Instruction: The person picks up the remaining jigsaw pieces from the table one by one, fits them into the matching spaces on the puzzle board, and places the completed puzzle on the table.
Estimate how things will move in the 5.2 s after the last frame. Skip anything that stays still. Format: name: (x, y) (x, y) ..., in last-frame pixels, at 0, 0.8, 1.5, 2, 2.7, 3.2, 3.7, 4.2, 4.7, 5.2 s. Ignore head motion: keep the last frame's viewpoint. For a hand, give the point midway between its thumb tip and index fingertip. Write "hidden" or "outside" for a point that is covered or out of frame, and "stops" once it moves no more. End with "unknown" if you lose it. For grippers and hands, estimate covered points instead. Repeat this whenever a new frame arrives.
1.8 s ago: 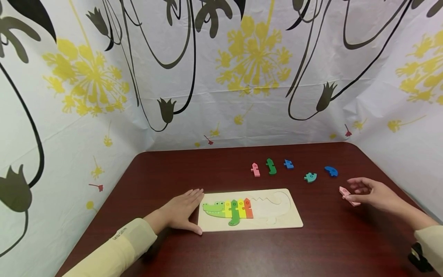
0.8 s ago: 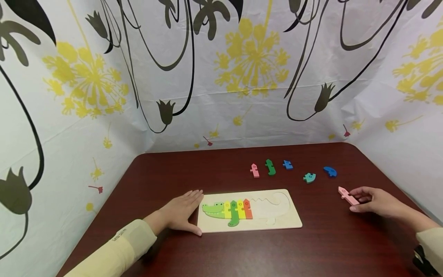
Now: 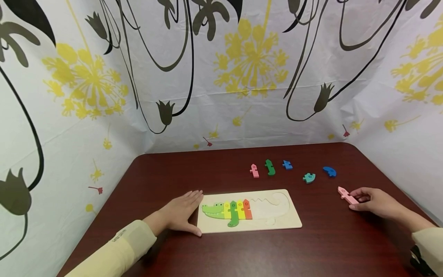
light pink puzzle piece: (347, 196) (348, 196) (348, 194) (343, 190) (332, 184) (317, 184) (308, 185) (300, 189) (292, 193) (282, 196)
right hand: (354, 201) (354, 201) (354, 200) (349, 195) (337, 190) (322, 190) (313, 192) (305, 196) (296, 200) (287, 203)

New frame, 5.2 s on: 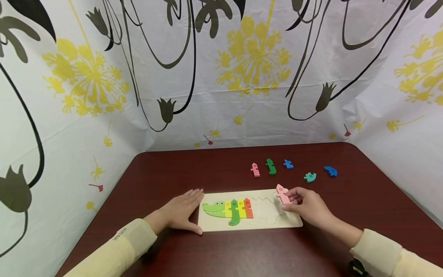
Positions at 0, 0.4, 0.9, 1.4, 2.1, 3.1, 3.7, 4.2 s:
light pink puzzle piece: (284, 195) (278, 197) (271, 199) (264, 202) (257, 205) stops
right hand: (288, 202) (282, 204) (275, 206) (267, 210) (261, 212) (259, 213) stops

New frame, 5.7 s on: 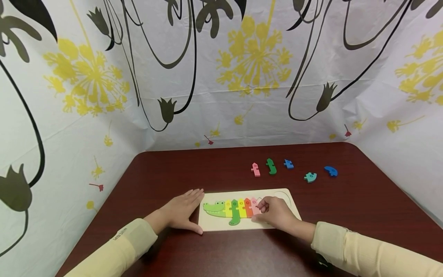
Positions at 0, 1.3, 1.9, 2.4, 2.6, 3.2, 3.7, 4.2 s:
right hand: (260, 215) (266, 187) (264, 176) (260, 171) stops

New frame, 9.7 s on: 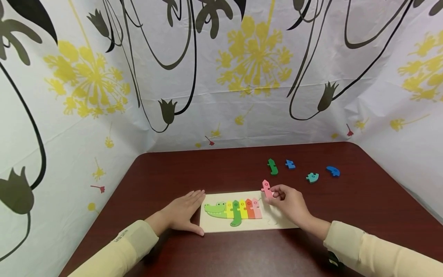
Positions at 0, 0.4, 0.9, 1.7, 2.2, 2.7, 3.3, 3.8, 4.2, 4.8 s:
darker pink puzzle piece: (267, 190) (268, 195) (266, 203) (265, 206) stops
right hand: (272, 196) (273, 203) (271, 210) (269, 213) stops

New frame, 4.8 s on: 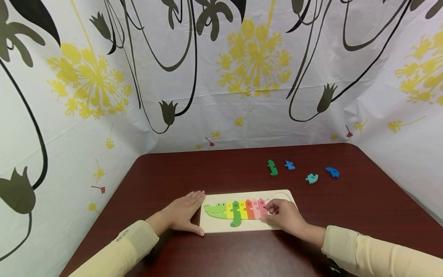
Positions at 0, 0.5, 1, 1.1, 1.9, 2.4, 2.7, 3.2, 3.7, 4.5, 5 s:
right hand: (268, 215) (269, 211) (271, 203) (271, 200) (279, 179) (281, 172) stops

